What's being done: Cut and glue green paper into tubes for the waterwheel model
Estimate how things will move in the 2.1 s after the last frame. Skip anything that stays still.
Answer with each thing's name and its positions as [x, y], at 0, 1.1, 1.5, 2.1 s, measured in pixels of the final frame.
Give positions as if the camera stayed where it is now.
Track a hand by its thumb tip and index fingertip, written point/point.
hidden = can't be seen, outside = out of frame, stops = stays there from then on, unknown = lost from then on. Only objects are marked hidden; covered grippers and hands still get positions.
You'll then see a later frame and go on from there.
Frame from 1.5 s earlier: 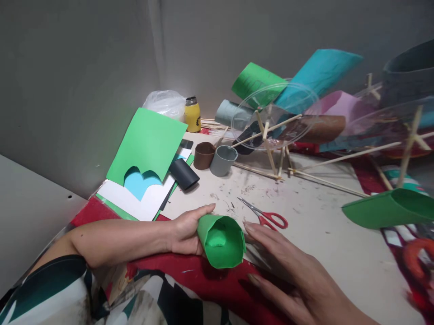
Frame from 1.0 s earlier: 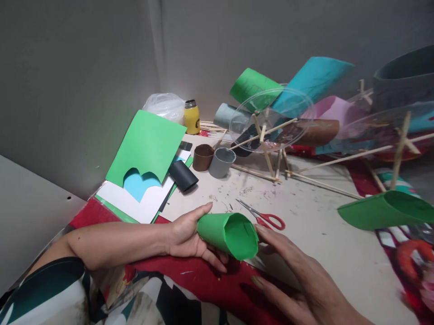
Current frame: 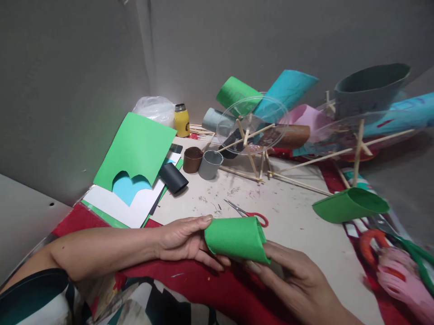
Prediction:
green paper tube: [237, 239] [240, 238] [232, 219] [215, 216]
red-handled scissors: [247, 214] [247, 214] [247, 214] [251, 223]
left hand: [210, 218]/[230, 233] [217, 239]/[229, 229] [208, 213]/[219, 219] [195, 192]/[215, 212]
right hand: [247, 257]/[244, 264] [246, 254]/[246, 266] [268, 254]/[258, 229] [254, 227]/[259, 232]

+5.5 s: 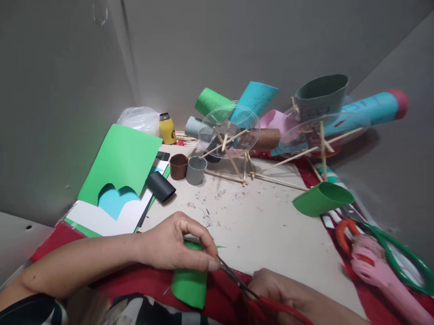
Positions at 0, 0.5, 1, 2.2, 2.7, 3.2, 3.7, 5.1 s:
green paper tube: [190, 279] [191, 274] [188, 272] [217, 251] [228, 252] [198, 240] [178, 254] [186, 247]
red-handled scissors: hidden hidden [268, 278] [264, 237] [289, 245] [322, 254] [249, 248] [233, 255]
left hand: [221, 269]/[220, 269] [199, 244]/[197, 246] [180, 249]/[181, 259] [205, 256]/[208, 218] [212, 235]/[222, 224] [190, 211]/[211, 219] [190, 212]/[212, 234] [191, 215]/[205, 226]

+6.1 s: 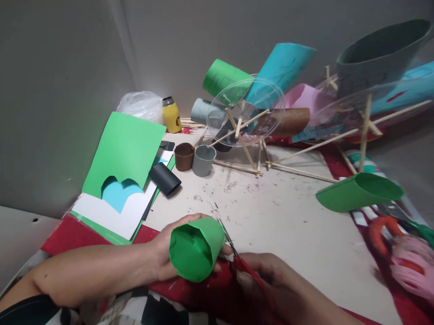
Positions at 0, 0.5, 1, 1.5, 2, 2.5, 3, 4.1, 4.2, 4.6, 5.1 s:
green paper tube: [197, 247] [198, 250] [198, 249] [193, 252] [185, 258] [186, 259] [185, 258] [186, 259] [186, 259] [187, 258] [189, 251]
red-handled scissors: [239, 259] [239, 259] [238, 260] [238, 263] [230, 262] [228, 260] [229, 262] [233, 263] [233, 263] [234, 261] [236, 256]
left hand: [197, 214]/[217, 233] [199, 215]/[218, 233] [199, 215]/[216, 228] [197, 216]/[215, 233] [197, 219]/[210, 234] [199, 220]/[211, 233] [195, 217]/[212, 232] [195, 218]/[208, 232] [196, 218]/[207, 232] [197, 218]/[208, 232] [200, 208]/[215, 228]
right hand: [227, 279]/[250, 295] [226, 276]/[241, 296] [224, 280]/[251, 293] [225, 278]/[244, 291] [241, 283]/[246, 286] [236, 281]/[242, 287] [241, 280]/[244, 289] [247, 277]/[251, 290] [246, 276]/[252, 289] [247, 275]/[250, 285] [246, 266]/[254, 281]

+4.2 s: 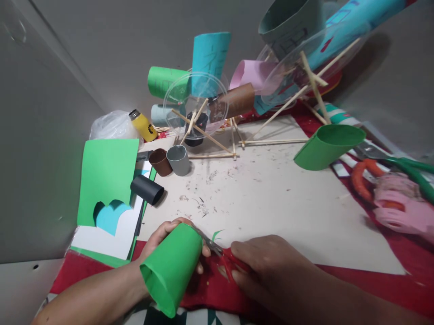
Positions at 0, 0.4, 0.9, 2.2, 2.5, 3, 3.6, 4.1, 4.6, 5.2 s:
green paper tube: [172, 267] [173, 266] [172, 259] [194, 253] [196, 257] [197, 269] [172, 253] [162, 253] [167, 259] [172, 264]
red-handled scissors: [225, 256] [227, 254] [228, 248] [224, 278] [224, 281] [228, 292] [232, 278] [227, 249] [226, 252] [224, 255]
left hand: [176, 223]/[189, 234] [179, 223]/[191, 234] [178, 213]/[195, 228] [177, 213]/[193, 215] [184, 223]/[198, 220] [188, 226]/[199, 230] [170, 209]/[189, 218] [169, 210]/[186, 220] [171, 215]/[189, 229] [173, 218]/[188, 230]
right hand: [240, 266]/[246, 278] [242, 265]/[245, 274] [239, 256]/[248, 269] [244, 289]/[246, 297] [245, 288]/[250, 298] [246, 298]/[252, 308] [243, 283]/[259, 299] [236, 258]/[247, 267] [238, 262]/[246, 270] [237, 265]/[245, 275]

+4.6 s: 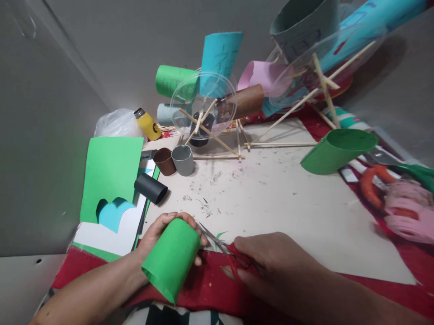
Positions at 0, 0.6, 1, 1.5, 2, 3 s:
green paper tube: [172, 258] [176, 264] [177, 265] [178, 265] [179, 267] [181, 270]
left hand: [176, 214]/[194, 229] [178, 217]/[193, 230] [179, 218]/[193, 230] [180, 218]/[194, 231] [181, 219]/[196, 232] [184, 222]/[199, 236]
right hand: [241, 264]/[250, 272] [240, 267]/[249, 277] [236, 265]/[249, 281] [237, 266]/[251, 281] [239, 271]/[251, 283] [238, 264]/[248, 277]

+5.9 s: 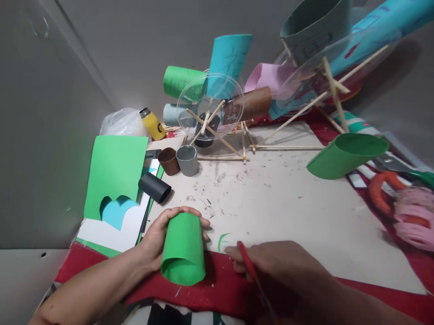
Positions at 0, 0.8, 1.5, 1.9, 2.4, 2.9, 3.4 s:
green paper tube: [183, 249] [172, 266] [181, 277] stops
red-handled scissors: [245, 258] [234, 256] [229, 261] [229, 262] [230, 263] [233, 265] [234, 267]
left hand: [181, 209]/[197, 215] [179, 222]/[196, 229] [187, 229]/[200, 240] [187, 227]/[199, 239] [188, 229]/[199, 240] stops
right hand: [243, 301]/[251, 301] [244, 271]/[254, 277] [245, 279]/[253, 285] [246, 278]/[256, 289] [245, 274]/[257, 290] [247, 285]/[260, 296] [248, 280]/[258, 300]

